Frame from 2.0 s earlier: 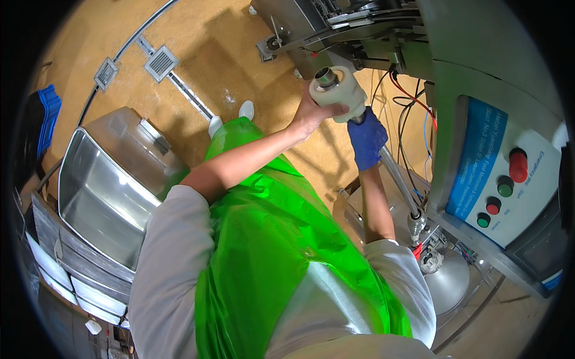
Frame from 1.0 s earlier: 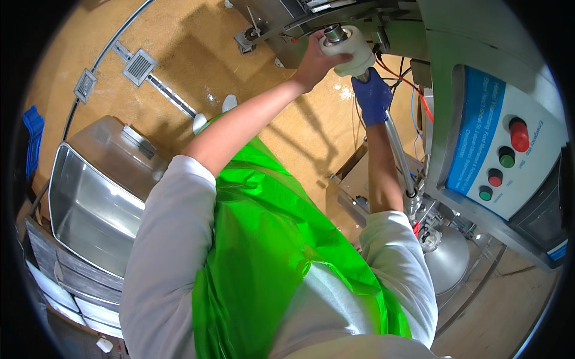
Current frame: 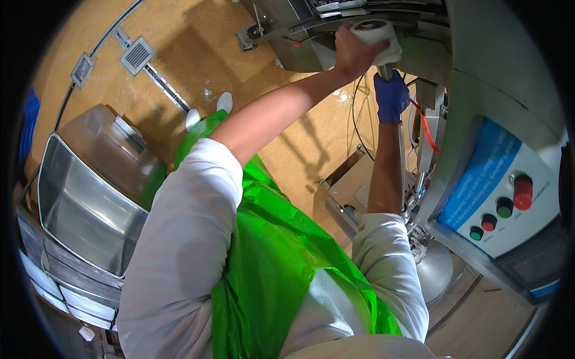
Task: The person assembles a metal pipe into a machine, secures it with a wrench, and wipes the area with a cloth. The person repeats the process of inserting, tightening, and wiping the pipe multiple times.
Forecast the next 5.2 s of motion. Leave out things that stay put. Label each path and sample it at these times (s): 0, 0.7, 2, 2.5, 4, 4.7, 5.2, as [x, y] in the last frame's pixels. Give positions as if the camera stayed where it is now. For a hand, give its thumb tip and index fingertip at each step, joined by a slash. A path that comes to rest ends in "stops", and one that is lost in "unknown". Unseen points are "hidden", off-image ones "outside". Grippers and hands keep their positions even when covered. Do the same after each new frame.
long steel pipe: [395, 121] [399, 120] [411, 185] stops
flat steel hook wrench: hidden hidden hidden hidden hidden [369, 264] [367, 246]
left hand: [387, 46]/[352, 25] [393, 41]/[355, 24] [126, 138]/[122, 146] [247, 104]/[238, 106] [390, 186]/[395, 183] [388, 188]/[400, 186] [390, 194]/[401, 189]
right hand: [375, 75]/[387, 70] [380, 70]/[392, 67] [276, 192]/[281, 185] [303, 214]/[304, 212] [356, 260]/[359, 261] [366, 261]/[362, 263] [358, 248]/[359, 246]

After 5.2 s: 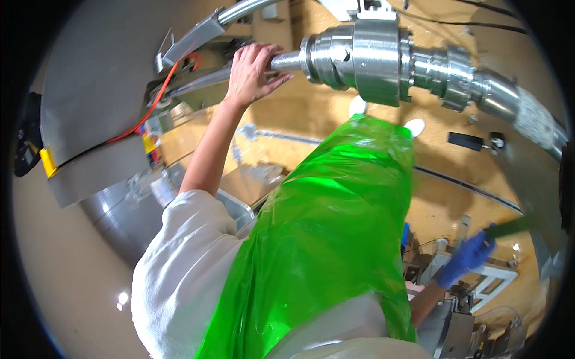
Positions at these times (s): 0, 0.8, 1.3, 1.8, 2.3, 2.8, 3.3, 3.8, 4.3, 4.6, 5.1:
flat steel hook wrench: [512, 227] [363, 133] [360, 136] [338, 142] [246, 152] [216, 147] [203, 87] outside [195, 130] [184, 133] [175, 45]
left hand: [291, 75]/[281, 47] [330, 87]/[330, 52] [330, 85]/[321, 28] [324, 115]/[325, 101] [338, 125]/[327, 47] [342, 106]/[328, 33] [345, 99]/[331, 34] [346, 95]/[330, 35] [344, 100]/[328, 36] [346, 94]/[328, 35] [287, 84]/[302, 71]
right hand: [479, 236]/[487, 230] [346, 177]/[356, 173] [342, 179]/[353, 175] [346, 240]/[329, 241] unknown

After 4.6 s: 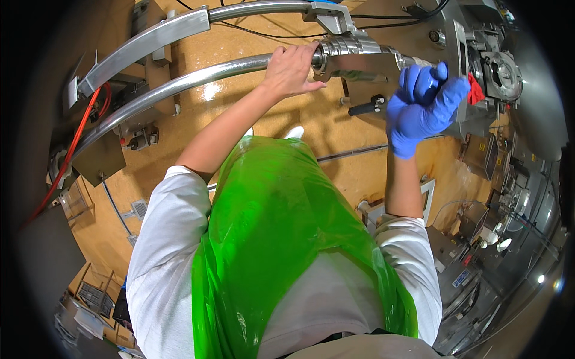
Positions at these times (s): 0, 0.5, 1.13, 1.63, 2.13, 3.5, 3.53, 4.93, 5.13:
flat steel hook wrench: [368, 63] [382, 13] [350, 107] [348, 105] [351, 101] [344, 119] [344, 119] [339, 112] [409, 108]
left hand: [324, 84]/[314, 42] [338, 64]/[325, 61] [224, 96]/[213, 56] [185, 97]/[180, 88] [189, 94]/[180, 88] [186, 97]/[178, 91] [187, 96]/[179, 91] [185, 96]/[178, 89] [181, 98]/[176, 86]

